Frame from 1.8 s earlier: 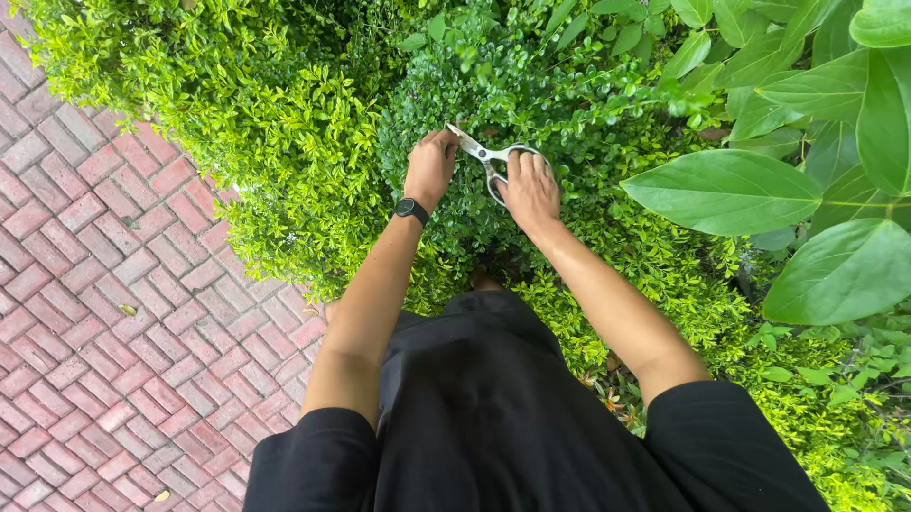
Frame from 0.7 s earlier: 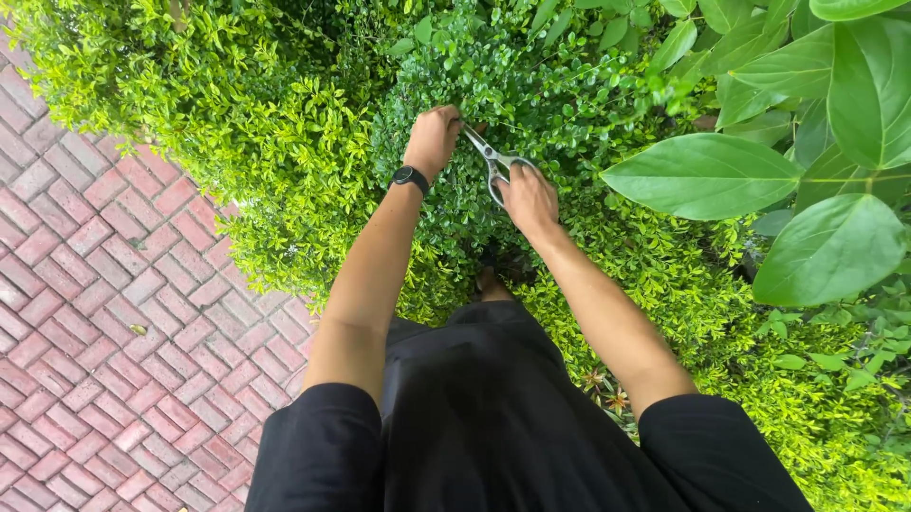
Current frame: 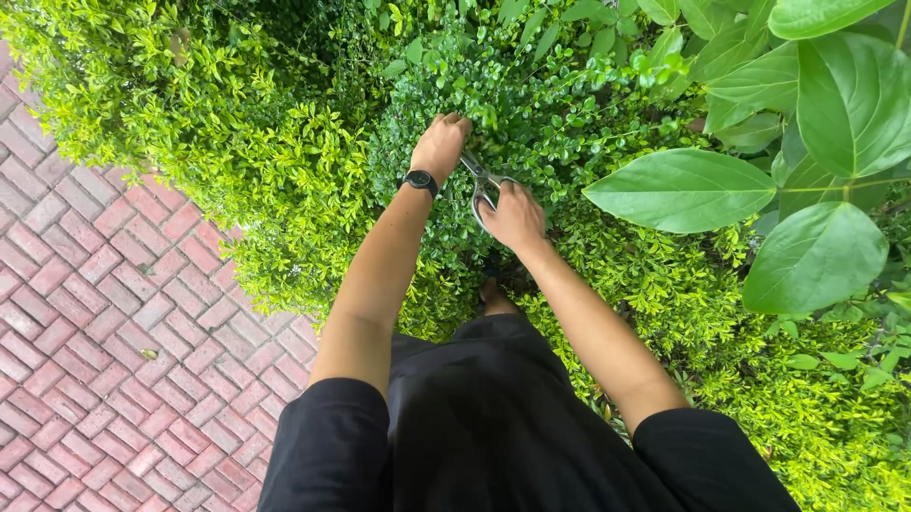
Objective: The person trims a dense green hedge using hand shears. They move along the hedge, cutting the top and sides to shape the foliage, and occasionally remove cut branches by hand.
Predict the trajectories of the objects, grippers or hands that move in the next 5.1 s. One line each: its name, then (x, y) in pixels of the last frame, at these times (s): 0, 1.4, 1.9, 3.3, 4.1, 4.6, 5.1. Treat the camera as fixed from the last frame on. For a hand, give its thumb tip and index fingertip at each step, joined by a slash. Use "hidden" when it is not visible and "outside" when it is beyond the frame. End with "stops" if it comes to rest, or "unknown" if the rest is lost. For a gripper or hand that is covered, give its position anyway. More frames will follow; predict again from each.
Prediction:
silver garden shears: (481, 178) (496, 164) (492, 165) (517, 203) (472, 201) (479, 202) (472, 169)
leafy green sprig: hidden (465, 103) (463, 102) (350, 126) hidden hidden hidden
left hand: (456, 138)/(462, 134) (470, 120)/(474, 104) (477, 122)/(474, 111) (367, 137)/(361, 138) (430, 197)/(428, 177) (408, 195)/(398, 175) (413, 197)/(407, 181)
right hand: (480, 203)/(505, 189) (496, 192)/(526, 175) (498, 190)/(512, 187) (510, 223)/(538, 232) (468, 220)/(494, 212) (469, 220)/(502, 215) (473, 186)/(488, 191)

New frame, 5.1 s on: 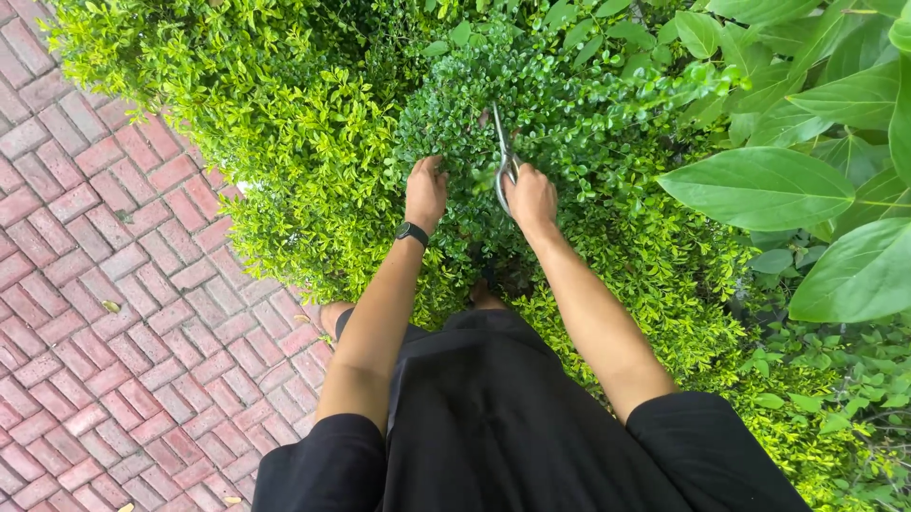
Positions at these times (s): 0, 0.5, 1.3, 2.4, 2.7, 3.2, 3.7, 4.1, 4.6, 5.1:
silver garden shears: (505, 156) (489, 231) (519, 252) (511, 257) (497, 249) (502, 246) (521, 240) (536, 235) (539, 221) (527, 197)
left hand: (442, 174)/(439, 158) (456, 176)/(435, 169) (488, 177)/(491, 173) (515, 210)/(531, 189) (518, 193)/(529, 166) (518, 198)/(531, 176) (576, 270)/(595, 267) (492, 165)/(522, 133) (508, 155)/(522, 140) (508, 167)/(521, 157)
right hand: (503, 174)/(516, 181) (480, 252)/(508, 243) (512, 268)/(536, 266) (509, 251)/(531, 242) (493, 222)/(511, 212) (501, 222)/(508, 224) (559, 255)/(563, 270) (523, 244)/(547, 255) (531, 234)/(559, 233) (523, 208)/(541, 209)

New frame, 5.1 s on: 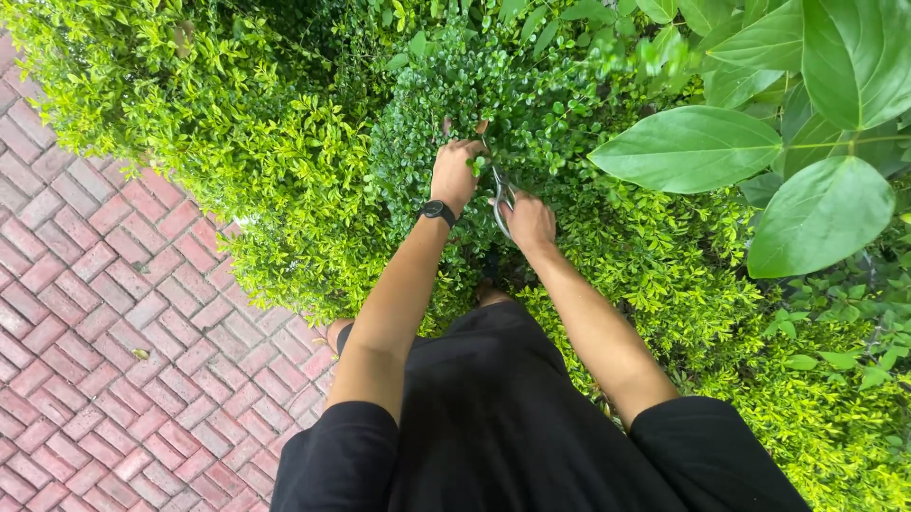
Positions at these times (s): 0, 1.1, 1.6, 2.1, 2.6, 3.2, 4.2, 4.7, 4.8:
silver garden shears: (501, 192) (514, 220) (527, 205) (538, 216) (528, 160) (528, 203) (545, 200) (530, 179) (530, 174)
left hand: (475, 166)/(485, 154) (437, 231)/(449, 217) (445, 201)/(432, 163) (507, 160)/(524, 147) (494, 128)/(507, 108) (489, 134)/(499, 115) (481, 194)/(486, 134) (478, 192)/(490, 140) (478, 189)/(492, 139)
right hand: (499, 204)/(518, 202) (507, 230)/(534, 230) (513, 218)/(542, 226) (532, 225)/(557, 225) (521, 181)/(554, 170) (515, 210)/(545, 211) (535, 200)/(550, 225) (529, 167)/(544, 183) (529, 164)/(542, 179)

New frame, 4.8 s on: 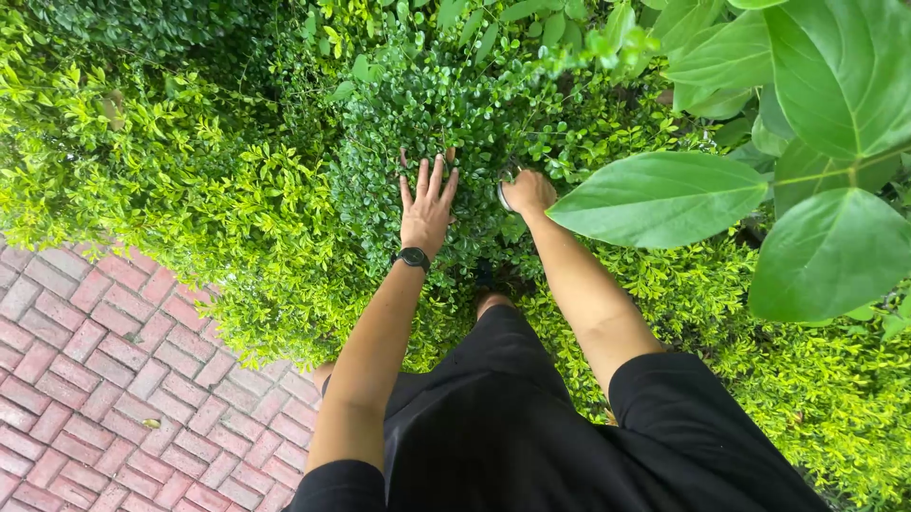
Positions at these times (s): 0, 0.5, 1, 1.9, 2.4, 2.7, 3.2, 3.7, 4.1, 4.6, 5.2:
silver garden shears: (504, 189) (504, 180) (501, 175) (476, 167) (483, 164) (481, 158) (469, 167) (471, 151) (482, 150) (456, 132) (475, 136)
left hand: (450, 220)/(455, 167) (446, 214)/(456, 165) (437, 213)/(452, 164) (446, 221)/(428, 152) (435, 199)/(405, 136) (436, 203)/(405, 141) stops
right hand: (501, 181)/(518, 192) (504, 176)/(512, 188) (489, 176)/(518, 178) (465, 180)/(497, 178) (471, 176)/(505, 179) (470, 171)/(508, 156) (456, 183)/(495, 186) (460, 161)/(487, 176) (472, 160)/(506, 168) (457, 145)/(473, 149) (469, 152)/(505, 131)

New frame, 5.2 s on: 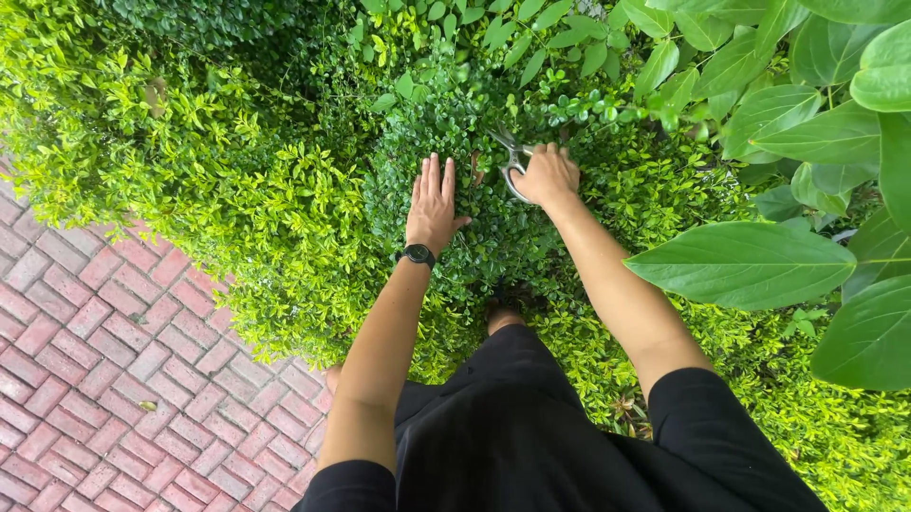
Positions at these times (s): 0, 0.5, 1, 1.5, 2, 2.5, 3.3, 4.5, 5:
silver garden shears: (514, 156) (516, 163) (519, 147) (544, 166) (533, 160) (548, 157) (499, 183) (470, 143) (467, 118)
left hand: (469, 223)/(446, 158) (469, 224)/(446, 159) (468, 226)/(446, 161) (470, 223)/(450, 158) (470, 228)/(451, 164) (467, 227)/(449, 164) (467, 232)/(444, 169) (459, 225)/(428, 171) (458, 224)/(427, 169)
right hand: (507, 171)/(544, 154) (505, 170)/(535, 189) (503, 157)/(533, 178) (530, 177)/(562, 196) (527, 156)/(546, 176) (547, 167)/(548, 182) (492, 203)/(528, 202) (462, 162)/(498, 153) (455, 136)/(496, 137)

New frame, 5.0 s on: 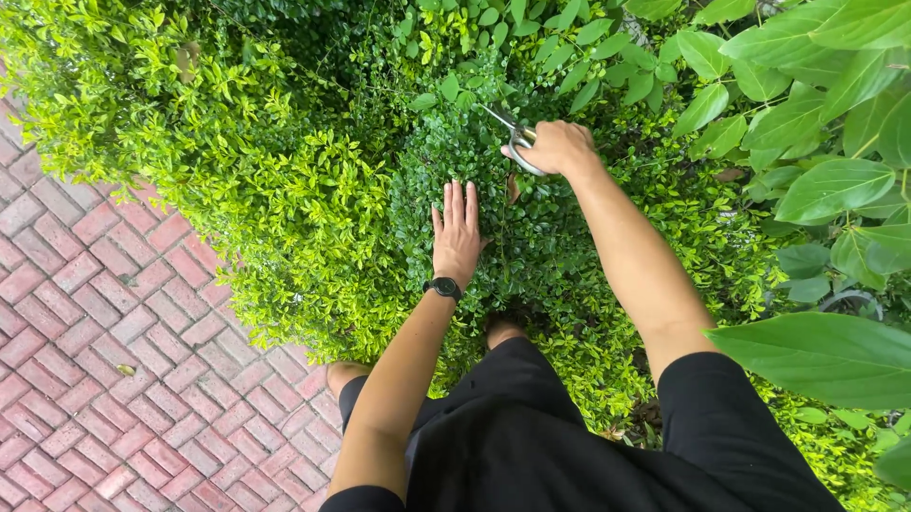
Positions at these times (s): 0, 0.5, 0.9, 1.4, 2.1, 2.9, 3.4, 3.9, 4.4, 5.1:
silver garden shears: (515, 137) (527, 132) (515, 112) (548, 141) (533, 154) (554, 220) (564, 271) (537, 265) (508, 253) (519, 271)
left hand: (489, 242)/(469, 183) (487, 240)/(467, 182) (486, 241)/(466, 183) (487, 242)/(468, 185) (490, 241)/(468, 185) (467, 275)/(438, 231) (539, 281)/(534, 245) (514, 302)/(515, 295) (469, 258)/(459, 259) (461, 258)/(455, 257)
right hand: (501, 153)/(540, 159) (513, 144)/(560, 157) (502, 125)/(533, 134) (535, 146)/(575, 169) (531, 166)/(552, 178) (552, 244)/(583, 225) (558, 285)/(577, 296) (540, 293)/(562, 265) (508, 278)/(526, 271) (526, 297)/(549, 273)

